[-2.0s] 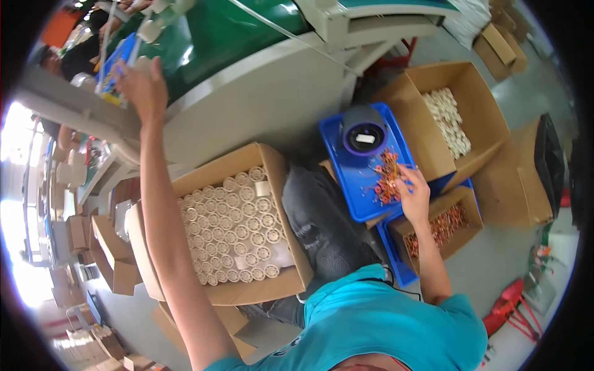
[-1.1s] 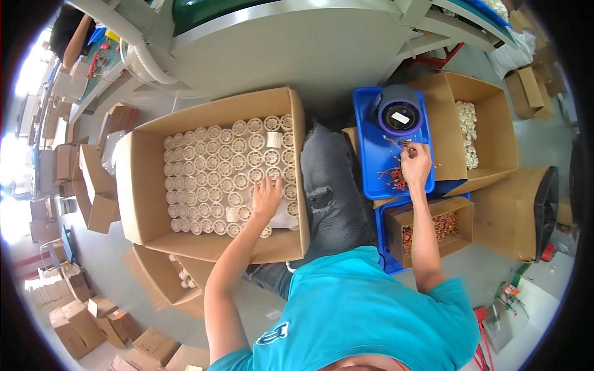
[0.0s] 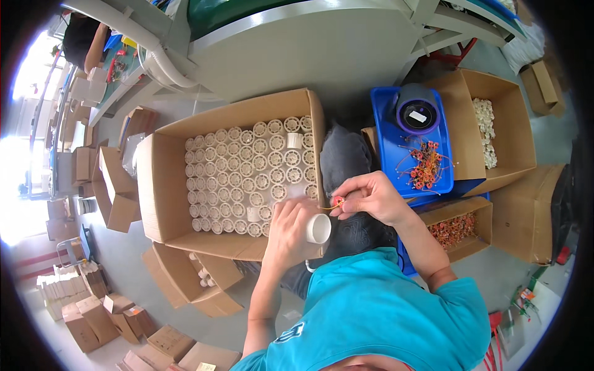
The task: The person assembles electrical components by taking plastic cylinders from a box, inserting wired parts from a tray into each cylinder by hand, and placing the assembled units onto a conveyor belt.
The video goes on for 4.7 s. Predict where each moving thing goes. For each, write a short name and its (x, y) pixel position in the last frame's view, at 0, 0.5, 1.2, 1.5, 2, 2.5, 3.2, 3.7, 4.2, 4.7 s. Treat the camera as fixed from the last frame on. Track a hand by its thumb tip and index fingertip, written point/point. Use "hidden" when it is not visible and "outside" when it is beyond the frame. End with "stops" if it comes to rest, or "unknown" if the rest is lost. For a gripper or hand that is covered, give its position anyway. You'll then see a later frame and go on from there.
white plastic cylinder: (316, 229) (292, 213) (297, 216) (305, 214) (305, 216) (310, 216) (322, 205) (266, 45) outside outside
small red part with orange wires: (336, 202) (351, 176) (323, 207) hidden hidden hidden hidden hidden hidden hidden
left hand: (318, 229)/(318, 212) (313, 203)/(287, 195) (317, 204)/(288, 197) (317, 204)/(300, 197) (320, 204)/(303, 199) (323, 204)/(310, 197) (329, 200)/(321, 188) (289, 52)/(251, 20) outside (302, 203)/(296, 183)
right hand: (342, 206)/(330, 194) (353, 185)/(354, 170) (324, 216)/(323, 204) (310, 220)/(306, 211) (311, 222)/(306, 214) (315, 215)/(309, 211) (323, 204)/(318, 200) (377, 159)/(376, 142) (407, 164)/(406, 151) (420, 156)/(420, 146)

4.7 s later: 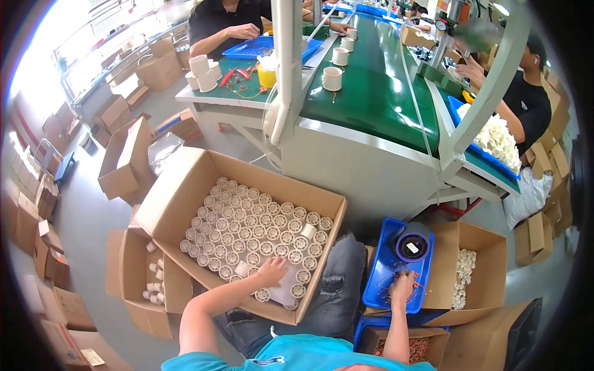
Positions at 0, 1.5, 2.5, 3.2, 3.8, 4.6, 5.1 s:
white plastic cylinder: hidden (285, 227) (308, 256) stops
left hand: (283, 283)/(287, 265) (288, 230)/(292, 226) (306, 266)/(307, 247) (309, 264)/(310, 246) (306, 266)/(305, 248) stops
right hand: (399, 281)/(402, 273) (430, 274)/(427, 270) (328, 41)/(335, 37) (328, 33)/(326, 21) (323, 35)/(319, 25) (323, 37)/(320, 29) (315, 37)/(310, 25)

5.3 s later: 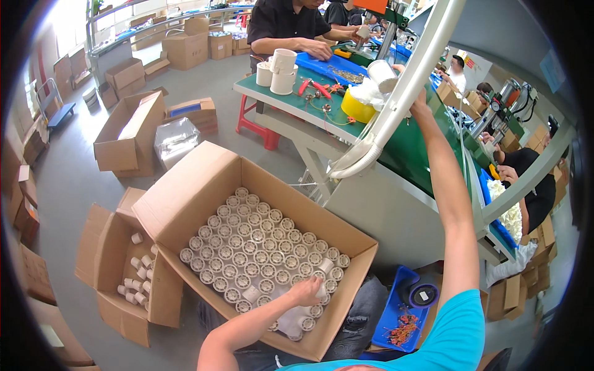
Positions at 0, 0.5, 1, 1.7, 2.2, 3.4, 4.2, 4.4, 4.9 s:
white plastic cylinder: (319, 289) (318, 288) (334, 287) (334, 326) (328, 309) (343, 316) (348, 319) (351, 319) (395, 259)
left hand: (316, 300)/(320, 280) (314, 300)/(318, 280) (346, 300)/(339, 286) (339, 338)/(342, 318) (331, 316)/(331, 293) (341, 315)/(350, 300) (346, 315)/(355, 303) (348, 315)/(357, 304) (387, 265)/(402, 242)
right hand: (396, 83)/(396, 67) (405, 94)/(412, 86) (373, 308)/(386, 291) (363, 323)/(366, 312) (379, 322)/(385, 312) (350, 321)/(352, 314) (348, 322)/(350, 316) (350, 321)/(351, 317) (407, 305)/(425, 283)

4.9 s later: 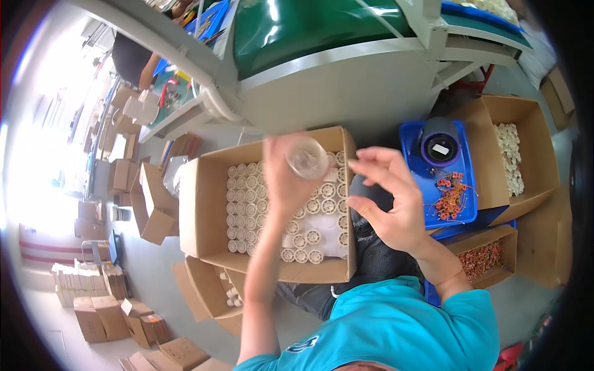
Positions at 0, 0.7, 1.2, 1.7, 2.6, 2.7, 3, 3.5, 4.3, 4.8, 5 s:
white plastic cylinder: (307, 158) (245, 22) (242, 9) stops
white plastic cylinder: hidden hidden hidden hidden (308, 217) (308, 225) (300, 239) (320, 267) (320, 269) (339, 257) (350, 253)
small red part with orange wires: hidden hidden hidden hidden (355, 220) (347, 218) (337, 217) (345, 233) (328, 275) hidden hidden
left hand: (324, 161)/(306, 133) (256, 20)/(219, 18) (318, 225)/(314, 209) (340, 221)/(339, 201) (303, 227)/(312, 206) (294, 236)/(309, 213) (305, 251)/(302, 219) (332, 283)/(325, 251) (333, 271)/(311, 260) (348, 253)/(336, 241) (360, 251)/(349, 237)
right hand: (349, 206)/(351, 167) (482, 288)/(534, 108) (448, 189)/(448, 185) (450, 183)/(452, 178) (362, 221)/(361, 217) (349, 223)/(346, 215) (340, 225)/(335, 215) (350, 236)/(343, 229) (341, 277)/(331, 273) (338, 264)/(333, 258) (349, 263)/(345, 255)

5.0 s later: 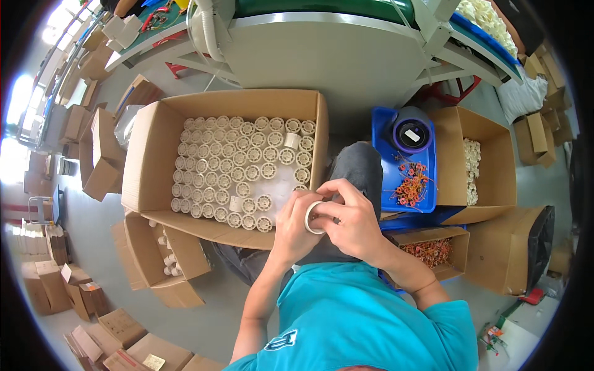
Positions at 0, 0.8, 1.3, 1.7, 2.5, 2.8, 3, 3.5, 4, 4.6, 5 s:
white plastic cylinder: (314, 217) (318, 220) (294, 51) outside outside stops
white plastic cylinder: hidden hidden hidden hidden hidden (278, 162) (277, 157) (319, 207) (293, 192) stops
small red part with orange wires: hidden hidden hidden hidden hidden (435, 177) (437, 172) (353, 175) (357, 164) (327, 174) (328, 176)
left hand: (325, 216)/(319, 196) (332, 219)/(326, 203) (314, 64)/(288, 30) outside (275, 179)/(274, 160) (282, 175)/(270, 156) (282, 165)/(279, 147) (339, 215)/(328, 192) (320, 196)/(304, 177) (308, 184)/(289, 162) (308, 186)/(291, 163)
right hand: (316, 225)/(313, 215) (323, 222)/(316, 217) (376, 171)/(379, 149) (403, 189)/(407, 175) (413, 178)/(411, 177) (436, 177)/(436, 174) (446, 173)/(448, 165) (360, 179)/(354, 168) (359, 167)/(361, 156) (330, 181)/(333, 165) (333, 185)/(332, 169)

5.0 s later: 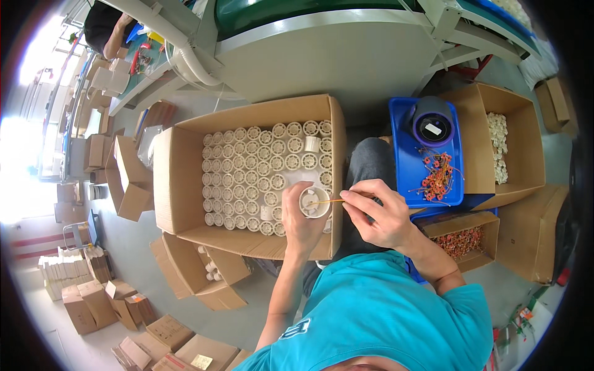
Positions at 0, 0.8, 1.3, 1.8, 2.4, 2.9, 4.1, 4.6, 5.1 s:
white plastic cylinder: (314, 202) (330, 205) (335, 207) (339, 202) outside outside outside hidden hidden
white plastic cylinder: hidden hidden hidden hidden hidden hidden (325, 204) (315, 218) (317, 197)
small red part with orange wires: hidden hidden hidden hidden hidden hidden (361, 191) (350, 196) (360, 198)
left hand: (328, 201)/(307, 183) (343, 200)/(332, 185) (342, 204)/(335, 188) (342, 201)/(341, 182) outside (297, 148)/(291, 135) (348, 213)/(335, 188) (318, 231)/(324, 200) (331, 197)/(312, 176)
right hand: (350, 205)/(345, 194) (334, 213)/(330, 202) (336, 211)/(334, 205) (338, 205)/(337, 199) (416, 185)/(420, 167) (437, 167)/(439, 163) (373, 187)/(368, 182) (355, 202)/(349, 194) (366, 203)/(366, 191)

